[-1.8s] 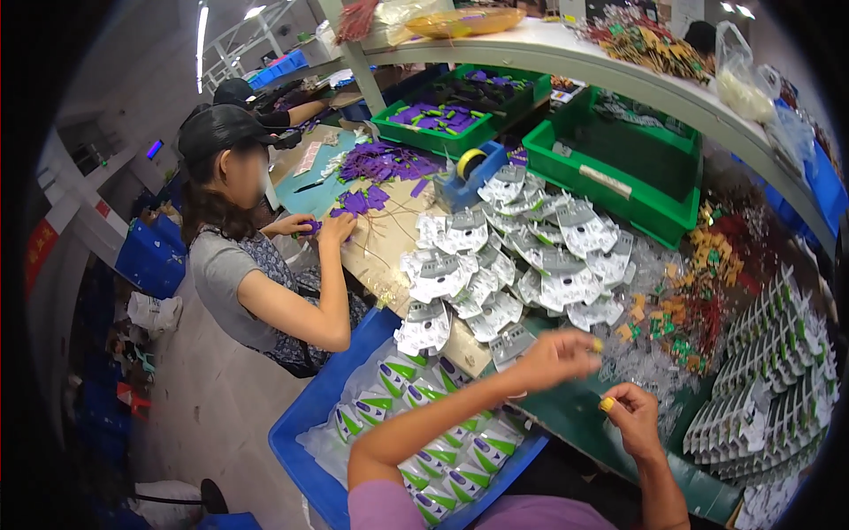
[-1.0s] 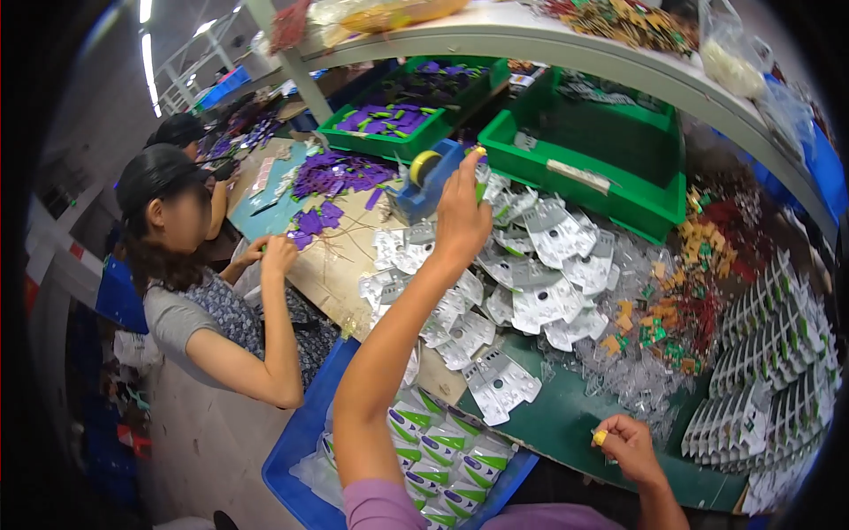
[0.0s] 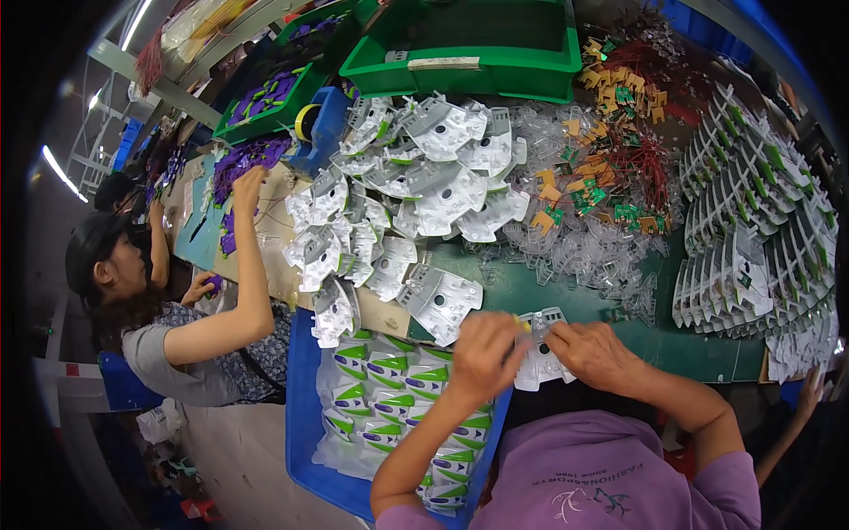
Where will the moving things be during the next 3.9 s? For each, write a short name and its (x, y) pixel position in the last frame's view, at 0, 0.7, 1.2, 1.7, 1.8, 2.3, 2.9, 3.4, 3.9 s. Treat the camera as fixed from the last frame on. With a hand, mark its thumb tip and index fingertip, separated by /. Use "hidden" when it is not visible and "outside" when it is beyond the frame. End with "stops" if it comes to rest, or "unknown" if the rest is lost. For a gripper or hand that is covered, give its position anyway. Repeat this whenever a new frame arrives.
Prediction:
white and grey plastic toy shell: (541, 350) (564, 350) (568, 352) (571, 354) (570, 353) (576, 355) (579, 352) (710, 330) (763, 275)
small circuit board with red wires: (616, 314) hidden hidden hidden hidden (567, 356) (560, 369) (667, 350) (738, 269)
left hand: (528, 344)/(521, 327) (512, 357)/(526, 330) (541, 362)/(554, 341) (553, 353)/(558, 336) (553, 351)/(556, 325) (554, 351)/(574, 310) (552, 346)/(569, 308) (520, 330)/(524, 317) (551, 341)/(555, 331)
right hand: (566, 354)/(560, 346) (592, 351)/(580, 339) (583, 350)/(578, 343) (584, 348)/(586, 334) (584, 360)/(587, 341) (598, 372)/(591, 360) (610, 365)/(610, 348) (718, 357)/(733, 340) (768, 311)/(778, 304)

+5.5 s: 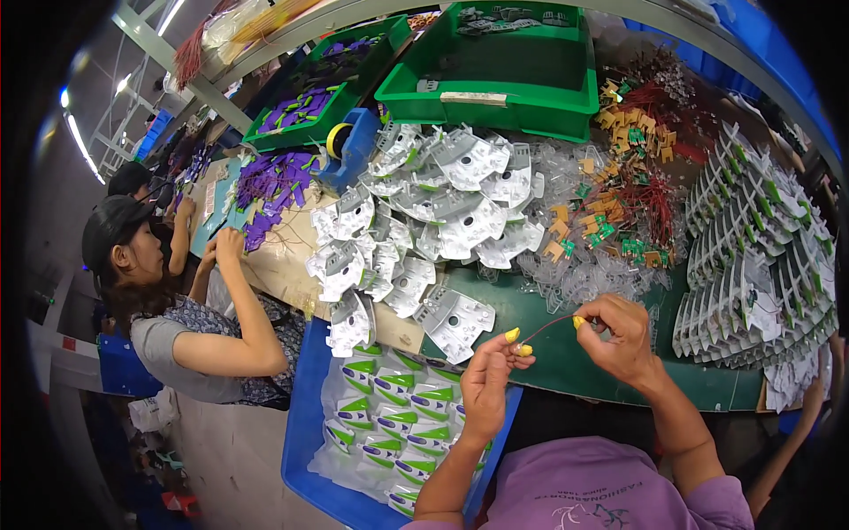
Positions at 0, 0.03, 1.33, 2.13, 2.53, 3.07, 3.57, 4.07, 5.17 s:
white and grey plastic toy shell: (455, 322) (455, 322) (455, 322) (543, 365) (542, 365) (539, 368) (542, 368) (540, 369) (547, 368)
small circuit board with red wires: (597, 325) (598, 326) (538, 380) (590, 349) (611, 335) (605, 342) (605, 342) (605, 342) hidden
small clear plastic piece: hidden hidden hidden hidden hidden (476, 275) (466, 340) (526, 355) hidden
left hand: (502, 356)/(509, 333) (505, 358)/(510, 337) (528, 382)/(536, 367) (544, 400)/(539, 379) (534, 380)/(528, 365) (480, 284)/(468, 278) (464, 338)/(454, 327) (512, 375)/(516, 363) (533, 370)/(537, 341)
right hand: (583, 322)/(584, 319) (584, 324)/(584, 321) (541, 384)/(537, 379) (570, 369)/(572, 361) (562, 375)/(560, 369) (565, 375)/(550, 362) (568, 373)/(551, 359) (562, 370)/(557, 366) (564, 370)/(565, 354)

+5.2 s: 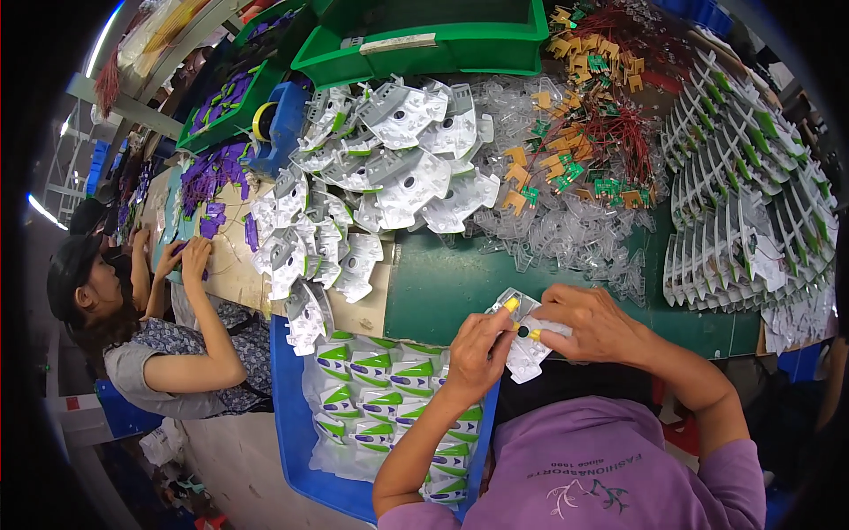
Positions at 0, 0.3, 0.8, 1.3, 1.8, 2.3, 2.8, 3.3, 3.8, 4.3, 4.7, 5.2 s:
white and grey plastic toy shell: (524, 334) (525, 335) (530, 334) (529, 334) (756, 260) (777, 247) stops
small circuit board with red wires: hidden hidden (520, 357) (521, 352) (749, 293) (773, 246) stops
small circuit board with red wires: hidden hidden hidden hidden hidden hidden (514, 200) (582, 302) (594, 345) (569, 325) (532, 351) (558, 343)
left hand: (509, 335)/(508, 305) (511, 334)/(516, 297) (512, 332)/(517, 290) (503, 329)/(506, 293) (527, 316)/(526, 298) (545, 325)/(547, 310) (546, 328)/(550, 316) (530, 309)/(531, 289) (557, 323)/(557, 306) (560, 328)/(553, 302) (520, 356)/(530, 328) (323, 333)/(310, 320)
right hand: (544, 333)/(542, 315) (546, 342)/(541, 318) (552, 359)/(538, 351) (561, 336)/(558, 320) (778, 300)/(783, 286) (761, 317)/(771, 302) (524, 164)/(519, 154) (577, 302)/(574, 303) (599, 346)/(591, 341) (573, 332)/(575, 325) (541, 356)/(537, 353) (555, 346)/(556, 341)

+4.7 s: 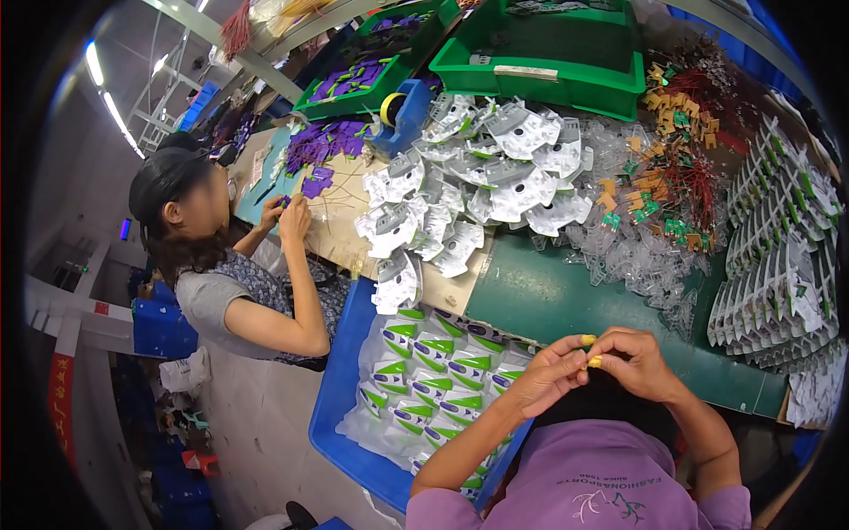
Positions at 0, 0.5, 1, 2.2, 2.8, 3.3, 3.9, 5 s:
white and grey plastic toy shell: (397, 281) (400, 277) (591, 343) (596, 350) (599, 351) (600, 350) (602, 349) (797, 293)
small circuit board with red wires: (589, 355) (612, 352) hidden hidden hidden hidden (588, 368) (785, 303)
left hand: (577, 357)/(590, 336) (405, 301)/(398, 286) (579, 376)/(582, 360) (558, 350)/(568, 333) (575, 351)/(584, 338) (580, 349)/(597, 321) (583, 349)/(605, 317) (578, 338)/(585, 323)
right hand: (596, 359)/(593, 356) (608, 354)/(611, 350) (626, 351)/(627, 341) (610, 351)/(603, 342) (607, 345)/(608, 338) (610, 365)/(615, 347) (609, 378)/(606, 368) (817, 339)/(822, 331)

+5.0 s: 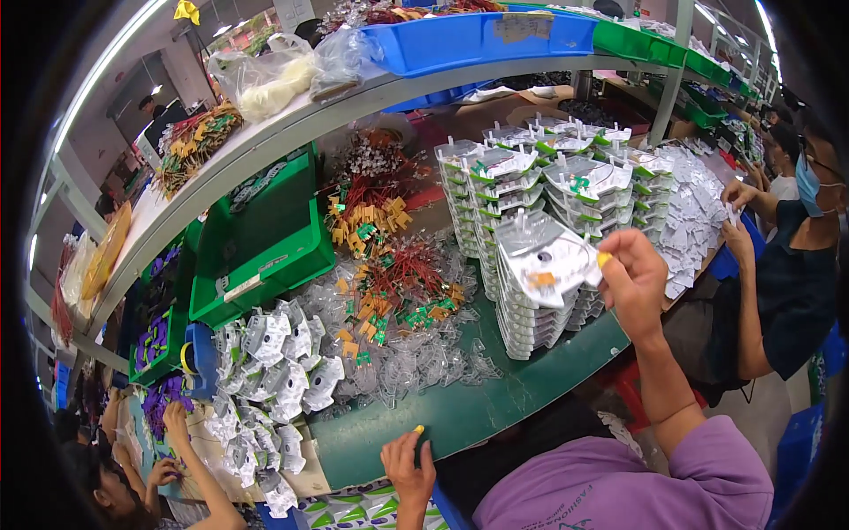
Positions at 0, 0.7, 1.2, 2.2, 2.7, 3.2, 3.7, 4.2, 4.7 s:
white and grey plastic toy shell: (547, 260) (529, 258) stops
white and grey plastic toy shell: (277, 494) (277, 494) (277, 494) (277, 494) (277, 494) (277, 494) (277, 494) (282, 490) (352, 485)
small circuit board with red wires: (541, 280) (513, 265) (513, 265) hidden hidden hidden hidden hidden hidden
small circuit board with red wires: hidden hidden hidden (422, 429) (413, 435) (408, 417) (400, 412) (352, 317) (360, 346)
left hand: (424, 445)/(415, 434) (430, 446)/(425, 438) (439, 446)/(434, 437) (381, 442)/(360, 425) (393, 441)/(382, 436) (402, 428)/(388, 419) (380, 430)/(380, 416) (308, 503)/(292, 491) (383, 499)/(378, 488)
right hand: (604, 259)/(602, 249) outside (382, 371)/(367, 362) (404, 409)/(399, 406) (403, 433)/(395, 430) (408, 418)/(402, 416) (393, 415)/(389, 413) (346, 272)/(343, 281) (364, 335)/(359, 333)

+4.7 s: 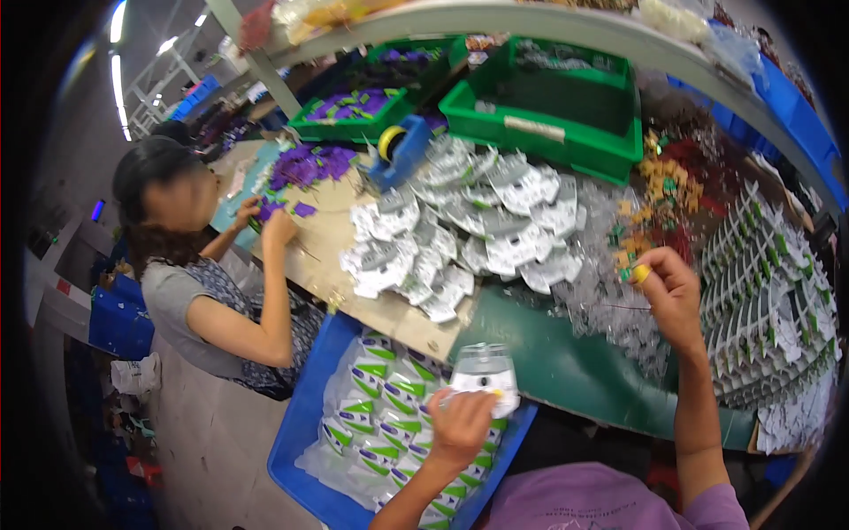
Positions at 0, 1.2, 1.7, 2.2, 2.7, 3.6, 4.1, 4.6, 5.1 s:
white and grey plastic toy shell: (483, 380) (552, 385) (552, 388) (552, 386) (548, 388) (551, 389) (554, 389) (556, 388) (562, 389)
small circuit board with red wires: (626, 274) (615, 368) (612, 370) (615, 367) (610, 374) (614, 368) (615, 370) hidden hidden
left hand: (481, 409)/(492, 398) (528, 372)/(513, 379) (535, 375)/(516, 393) (534, 378)/(512, 395) (506, 313)/(507, 298) (518, 391)/(524, 373) (531, 391)/(544, 375) (540, 388)/(546, 370) (541, 386)/(566, 355)
right hand: (639, 269)/(636, 264) (568, 394)/(557, 381) (566, 395)/(557, 382) (567, 393)/(557, 379) (566, 395)/(554, 382) (564, 391)/(560, 388) (567, 390)/(562, 383) (572, 383)/(574, 372) (591, 373)/(591, 358)

